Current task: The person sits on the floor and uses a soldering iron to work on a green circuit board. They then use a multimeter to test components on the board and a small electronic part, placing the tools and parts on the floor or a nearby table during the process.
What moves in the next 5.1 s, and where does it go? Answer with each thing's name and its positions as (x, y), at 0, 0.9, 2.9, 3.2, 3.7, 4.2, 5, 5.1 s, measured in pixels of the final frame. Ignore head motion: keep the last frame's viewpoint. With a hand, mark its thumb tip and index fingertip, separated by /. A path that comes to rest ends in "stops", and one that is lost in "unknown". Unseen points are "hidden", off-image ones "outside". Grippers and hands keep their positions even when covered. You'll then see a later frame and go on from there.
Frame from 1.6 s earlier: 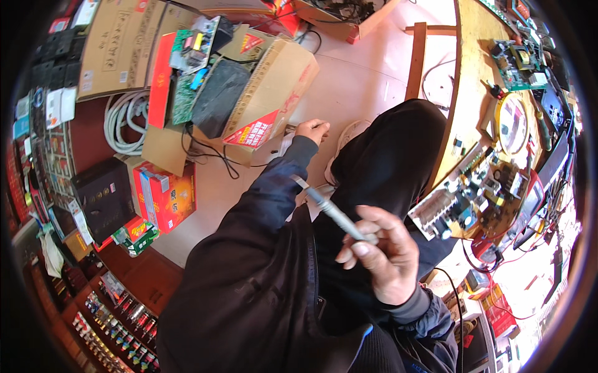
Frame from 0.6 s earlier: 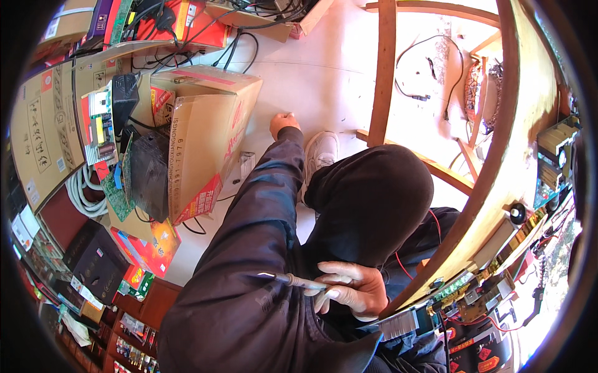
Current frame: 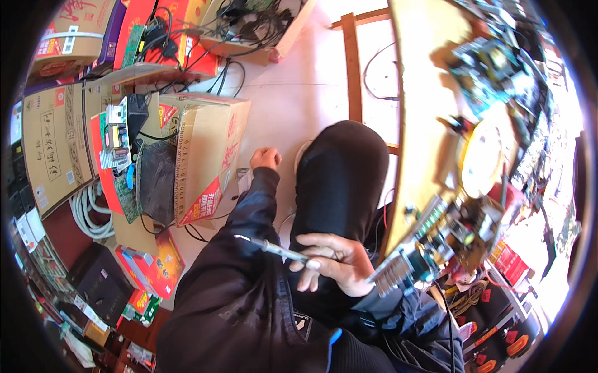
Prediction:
grey multimeter probe with black lead: (288, 254) (428, 309) (431, 284) (431, 284) (422, 283) stops
left hand: (273, 149)/(272, 150) (375, 321)/(379, 316) (405, 287)/(405, 282) (404, 289)/(404, 284) (397, 290)/(395, 289) stops
right hand: (312, 263)/(299, 240) (422, 323)/(419, 306) (412, 291)/(409, 285) (410, 291)/(409, 284) (402, 290)/(402, 286) stops

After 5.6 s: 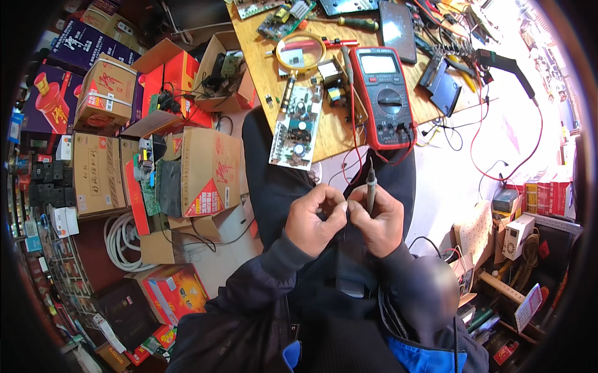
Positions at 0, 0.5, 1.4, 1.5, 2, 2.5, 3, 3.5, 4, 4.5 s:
grey multimeter probe with black lead: (371, 193) (367, 194) (366, 195) (364, 195) (352, 192) (346, 183) (337, 176) (331, 166) (334, 159) (364, 153)
small black electronic component: hidden hidden hidden hidden hidden hidden hidden (289, 161) (290, 165) (274, 158)
left hand: (344, 206)/(341, 204) (340, 210)/(336, 206) (338, 210)/(337, 208) (337, 212)/(335, 210) (327, 211)/(327, 210) (261, 157)/(267, 163) (269, 151)/(267, 151) (285, 163)/(285, 162) (284, 168)/(283, 167) (268, 160)/(269, 161)
right hand: (352, 204)/(354, 204) (349, 207)/(352, 208) (347, 208)/(350, 209) (346, 208)/(348, 210) (335, 209)/(336, 206) (330, 197)/(331, 189) (324, 192)/(322, 186) (310, 183)/(307, 162) (313, 173)/(310, 162) (359, 170)/(357, 143)

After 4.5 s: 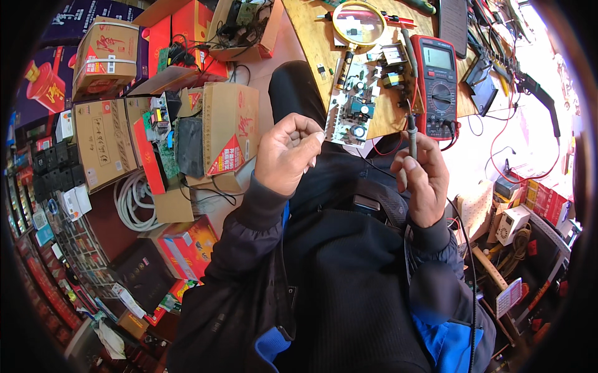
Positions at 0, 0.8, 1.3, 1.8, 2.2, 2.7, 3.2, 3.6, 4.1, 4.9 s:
grey multimeter probe with black lead: (412, 142) (421, 180) (385, 150) (383, 148) (388, 150) (385, 163) (386, 163) (386, 167) (398, 167) (402, 172)
left hand: (321, 135)/(320, 136) (307, 128)/(312, 128) (309, 128)/(334, 133) (311, 126)/(338, 134) (312, 125)/(340, 136) (313, 125)/(342, 137) (314, 125)/(344, 136) (316, 127)/(344, 136) (332, 143)/(342, 138) (304, 121)/(321, 129)
right hand: (407, 158)/(406, 129) (398, 184)/(408, 166) (372, 149)/(367, 138) (368, 145)/(364, 135) (371, 145)/(366, 138) (365, 159)/(361, 150) (370, 160)/(364, 151) (374, 166)/(370, 157) (390, 165)/(379, 155) (395, 171)/(386, 161)

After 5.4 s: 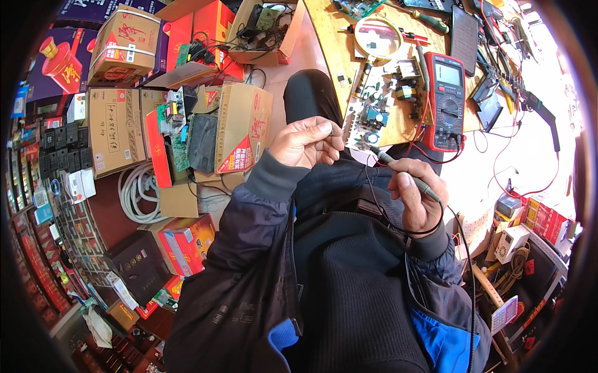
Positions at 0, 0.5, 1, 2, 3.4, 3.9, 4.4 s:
grey multimeter probe with black lead: (407, 174) (407, 176) (402, 174) (402, 165) (393, 169) (403, 164) (409, 161)
left hand: (322, 123)/(337, 132) (316, 127)/(326, 127) (327, 136)/(332, 135) (367, 176)/(368, 172) (365, 174)/(365, 174) (336, 124)/(339, 126) (335, 59)/(333, 59)
right hand: (404, 175)/(393, 167) (399, 177)/(391, 167) (389, 176)/(393, 162) (386, 173)/(395, 156) (375, 181)/(387, 164) (382, 175)/(396, 156) (390, 179)/(403, 161)

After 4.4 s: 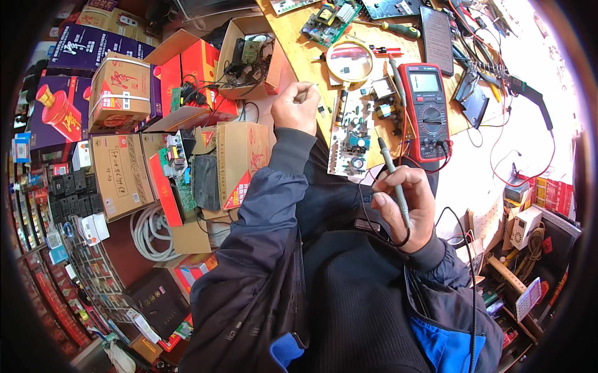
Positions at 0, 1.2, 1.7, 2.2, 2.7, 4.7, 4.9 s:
grey multimeter probe with black lead: (394, 180) (460, 169) (458, 173) (436, 147) (366, 166) (368, 97) (381, 100)
grey multimeter probe with red lead: (397, 82) (398, 81) (396, 77) (320, 138) (297, 180) (269, 106) (215, 135)
left hand: (314, 89)/(313, 88) (390, 107)/(412, 101) (386, 105)/(408, 100) (263, 167)/(268, 140) (325, 182)/(328, 162) (266, 102)/(278, 99) (208, 134)/(219, 127)
right hand: (378, 200)/(389, 181) (445, 181)/(457, 168) (444, 182)/(452, 167) (404, 164)/(427, 124) (353, 175)/(351, 157) (360, 98)/(363, 91) (377, 103)/(378, 94)

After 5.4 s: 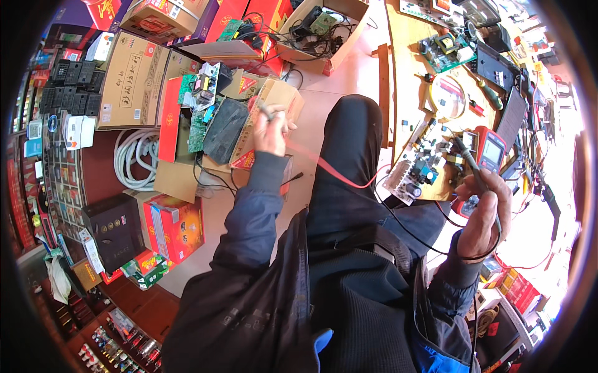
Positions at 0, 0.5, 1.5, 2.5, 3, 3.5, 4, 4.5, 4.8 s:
grey multimeter probe with black lead: (477, 174) (508, 171) hidden (540, 239) (475, 252) (445, 262) (451, 259) (454, 252) (440, 238)
grey multimeter probe with red lead: (268, 114) hidden hidden (279, 79) hidden hidden hidden hidden hidden
left hand: (281, 114)/(283, 109) (327, 134)/(340, 125) (310, 85)/(305, 86) (311, 79)/(308, 78) (408, 225)/(408, 215) (431, 200)/(433, 199) (433, 178)/(439, 179) (443, 188)/(452, 185) (379, 159)/(376, 152)
right hand: (493, 194)/(484, 172) (523, 225)/(508, 183) (562, 240)/(550, 215) (532, 291)/(535, 251) (467, 261)/(473, 245) (436, 261)/(445, 255) (439, 262)/(451, 255) (443, 259)/(448, 251) (433, 246)/(434, 232)

